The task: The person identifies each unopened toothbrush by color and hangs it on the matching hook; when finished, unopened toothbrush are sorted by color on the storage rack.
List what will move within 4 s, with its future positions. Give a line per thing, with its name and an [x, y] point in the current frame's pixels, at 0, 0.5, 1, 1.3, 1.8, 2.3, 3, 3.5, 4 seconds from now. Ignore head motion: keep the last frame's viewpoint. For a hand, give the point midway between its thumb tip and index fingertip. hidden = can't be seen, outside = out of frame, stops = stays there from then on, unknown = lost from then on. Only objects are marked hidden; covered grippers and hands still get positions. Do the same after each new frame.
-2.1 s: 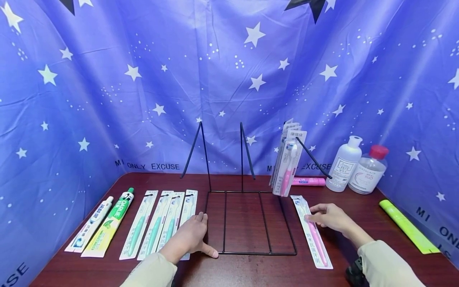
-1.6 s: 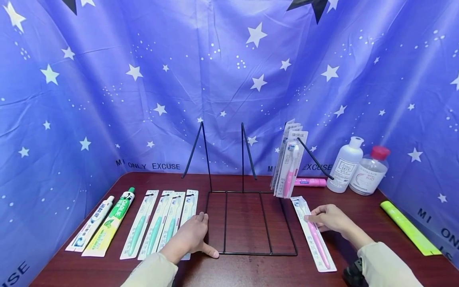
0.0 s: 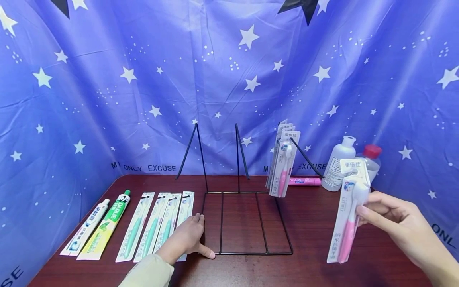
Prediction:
pink toothbrush in blister pack: [349, 214] [326, 215] [305, 195] [294, 182] [288, 172] [285, 167] stops
right hand: [363, 211] [340, 211] [317, 190] [306, 178] [299, 169] [297, 167] [307, 196] [291, 227] [285, 233]

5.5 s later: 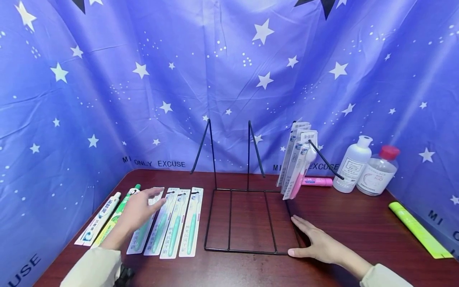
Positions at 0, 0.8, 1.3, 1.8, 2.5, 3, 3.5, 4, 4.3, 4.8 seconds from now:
green toothbrush in blister pack: [146, 223] [146, 220] [147, 219] [146, 218] [149, 203] [166, 200] [175, 212] [197, 212] [196, 211] [200, 197]
left hand: [167, 196] [145, 220] [147, 220] [143, 218] [147, 198] [164, 203] [176, 222] [195, 222] [196, 220] [200, 204]

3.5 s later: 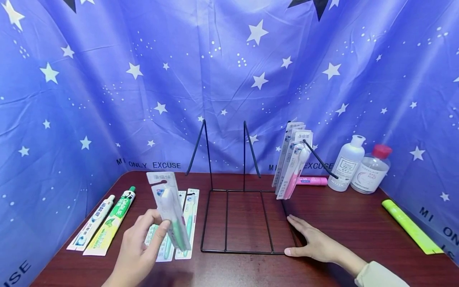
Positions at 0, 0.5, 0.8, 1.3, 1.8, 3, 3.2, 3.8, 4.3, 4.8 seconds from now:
green toothbrush in blister pack: [171, 214] [192, 213] [192, 212] [196, 198] [201, 182] [205, 157] [205, 155] [205, 151] stops
left hand: [171, 224] [191, 223] [191, 221] [196, 205] [200, 186] [204, 160] [204, 158] [194, 168] [159, 187] [152, 211]

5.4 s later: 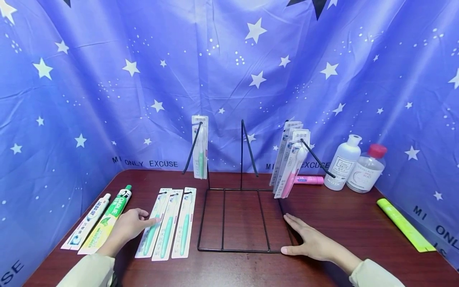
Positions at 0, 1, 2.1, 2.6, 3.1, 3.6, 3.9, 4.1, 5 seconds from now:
green toothbrush in blister pack: [154, 222] [154, 222] [150, 219] [151, 212] [160, 208] [187, 214] [191, 219] [189, 220] [189, 202]
left hand: [154, 220] [154, 220] [154, 219] [154, 213] [161, 210] [183, 223] [189, 228] [188, 229] [189, 211]

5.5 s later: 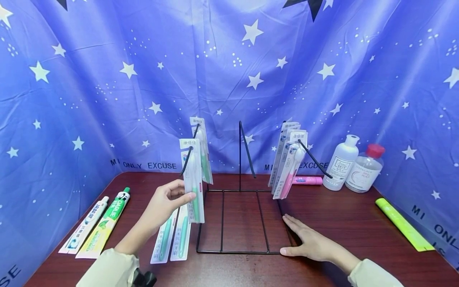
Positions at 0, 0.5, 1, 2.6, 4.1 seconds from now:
green toothbrush in blister pack: [193, 182] [195, 168] [199, 160] [200, 155] [200, 155]
left hand: [197, 194] [197, 177] [202, 169] [164, 197] [166, 223]

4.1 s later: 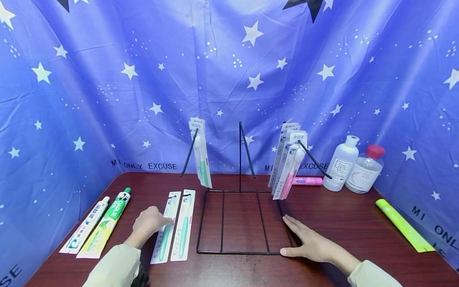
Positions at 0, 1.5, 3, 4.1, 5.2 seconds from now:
green toothbrush in blister pack: [166, 226] [158, 219] [168, 218] [189, 204] [197, 169]
left hand: [166, 223] [162, 217] [177, 228] [193, 213] [201, 179]

